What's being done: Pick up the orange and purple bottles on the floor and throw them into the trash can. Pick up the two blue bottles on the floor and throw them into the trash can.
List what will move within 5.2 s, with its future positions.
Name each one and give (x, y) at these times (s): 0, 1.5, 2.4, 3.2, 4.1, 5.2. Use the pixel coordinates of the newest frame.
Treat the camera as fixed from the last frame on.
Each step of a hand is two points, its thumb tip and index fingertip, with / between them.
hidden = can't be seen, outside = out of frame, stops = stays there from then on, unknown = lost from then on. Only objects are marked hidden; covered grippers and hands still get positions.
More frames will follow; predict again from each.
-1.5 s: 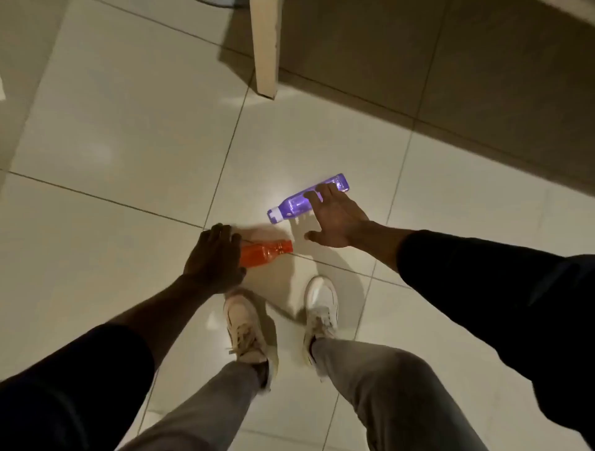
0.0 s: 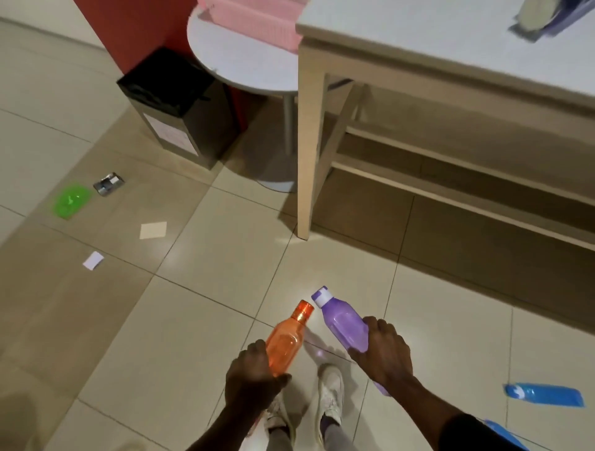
orange plastic bottle: (276, 361) (91, 200) (89, 70) (125, 40) (151, 33) hidden
purple plastic bottle with white neck band: (354, 337) (178, 170) (151, 69) (152, 45) hidden hidden
left hand: (294, 381)/(266, 355) (118, 203)/(95, 196) (108, 76)/(88, 75) (141, 34)/(130, 51) (138, 80)/(154, 71) (199, 161)/(237, 149)
right hand: (349, 349)/(362, 329) (164, 176)/(188, 160) (134, 55)/(161, 68) (144, 34)/(159, 41) (157, 64)/(178, 67) (199, 183)/(234, 212)

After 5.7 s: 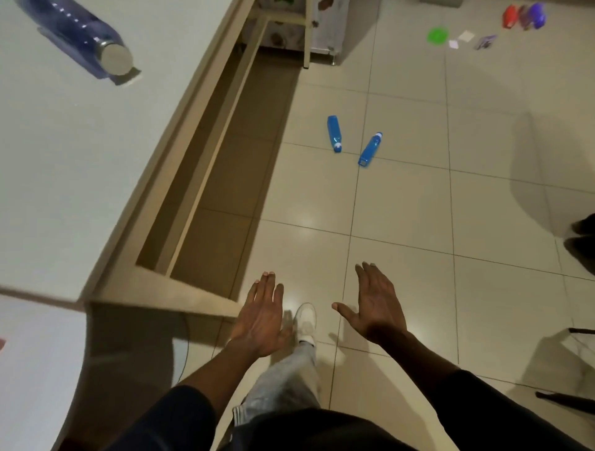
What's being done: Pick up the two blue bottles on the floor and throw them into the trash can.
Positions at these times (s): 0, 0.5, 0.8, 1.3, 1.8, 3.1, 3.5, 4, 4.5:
blue plastic bottle: (335, 133) (335, 133) (335, 133) (335, 133) (335, 133) (335, 133) (333, 131) (340, 114) (349, 61)
blue plastic bottle: (370, 150) (370, 150) (370, 150) (370, 150) (370, 150) (370, 150) (370, 149) (369, 106) (380, 40)
left hand: (294, 316)/(278, 283) (328, 227)/(312, 197) (348, 183)/(326, 160) (376, 119)/(348, 106) (376, 72)/(351, 65) (349, 120)/(335, 116) (341, 141)/(329, 137) (351, 119)/(335, 119) (365, 62)/(346, 68)
right hand: (334, 302)/(360, 269) (367, 212)/(391, 190) (390, 177)/(405, 164) (413, 107)/(424, 92) (406, 56)/(412, 42) (366, 123)/(373, 116) (366, 144)/(378, 134) (365, 106)/(368, 91) (375, 44)/(369, 22)

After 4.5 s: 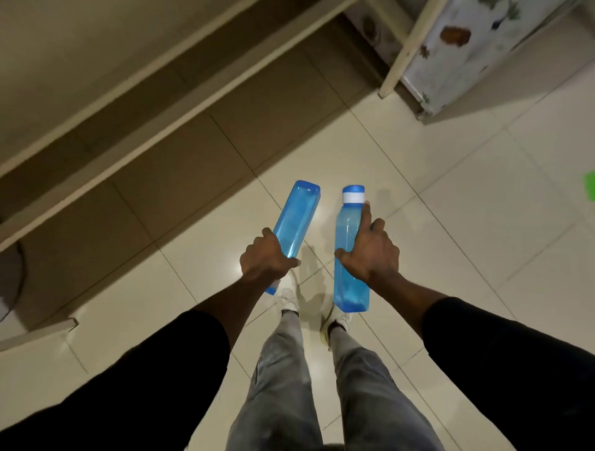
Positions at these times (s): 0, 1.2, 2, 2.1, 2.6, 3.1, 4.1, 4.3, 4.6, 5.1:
blue plastic bottle: (291, 232) outside outside outside outside outside outside outside outside outside
blue plastic bottle: (351, 251) (146, 427) outside outside outside outside outside outside outside outside
left hand: (298, 262)/(268, 244) outside outside outside outside outside outside outside outside outside
right hand: (334, 252)/(366, 205) outside/(65, 415) outside outside outside outside outside outside outside outside

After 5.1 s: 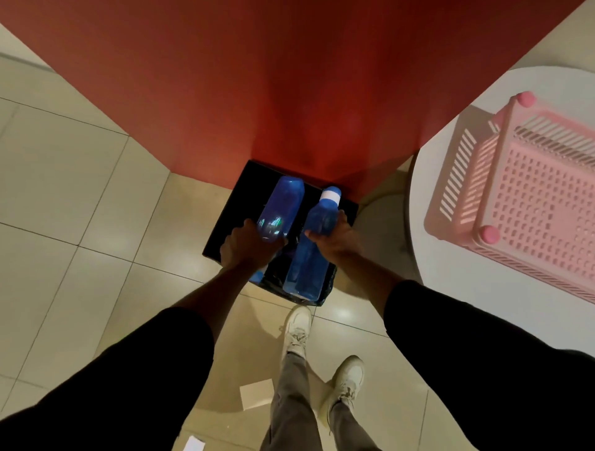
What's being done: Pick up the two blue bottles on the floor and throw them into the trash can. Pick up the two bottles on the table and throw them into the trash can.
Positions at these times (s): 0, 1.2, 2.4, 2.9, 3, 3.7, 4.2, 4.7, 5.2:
left hand: (294, 237)/(257, 233) (411, 420)/(435, 368) outside outside outside outside outside unknown
right hand: (304, 230)/(338, 215) (446, 448)/(493, 412) outside outside outside outside outside unknown

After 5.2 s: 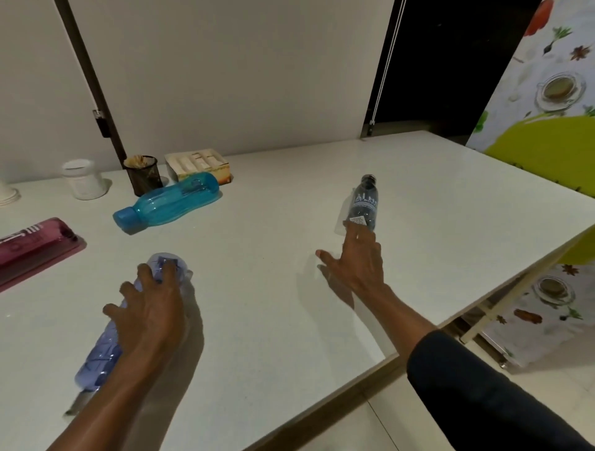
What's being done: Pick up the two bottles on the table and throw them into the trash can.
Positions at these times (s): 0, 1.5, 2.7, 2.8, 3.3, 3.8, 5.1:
textured indigo bottle with steel cap: (128, 327) (210, 309) outside outside hidden hidden outside
grey bottle with white lettering and steel cap: (363, 206) (284, 227) outside outside outside outside outside
left hand: (177, 293)/(160, 275) (244, 256)/(189, 233) unknown
right hand: (319, 253)/(347, 226) (278, 252)/(283, 200) unknown

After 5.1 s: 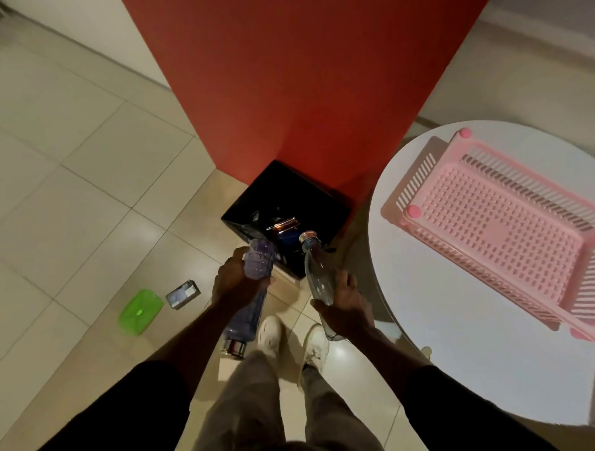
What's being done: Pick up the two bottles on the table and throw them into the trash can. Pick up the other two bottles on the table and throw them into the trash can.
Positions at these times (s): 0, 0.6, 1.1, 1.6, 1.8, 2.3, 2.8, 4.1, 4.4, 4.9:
textured indigo bottle with steel cap: (249, 294) (267, 227) (284, 220) (284, 220) (284, 220) (284, 220) (284, 220) hidden hidden hidden
grey bottle with white lettering and steel cap: (323, 284) (305, 240) (296, 227) (296, 227) (296, 227) hidden hidden hidden hidden hidden
left hand: (275, 274)/(254, 251) (279, 200)/(262, 186) (277, 229)/(267, 206) (295, 285)/(311, 252) (306, 301)/(333, 273) (335, 355)/(374, 328) outside outside outside unknown
right hand: (311, 302)/(334, 275) (288, 235)/(311, 222) (288, 243)/(311, 231) (307, 283)/(341, 276) (326, 307)/(363, 304) (355, 380)/(397, 396) outside outside outside unknown

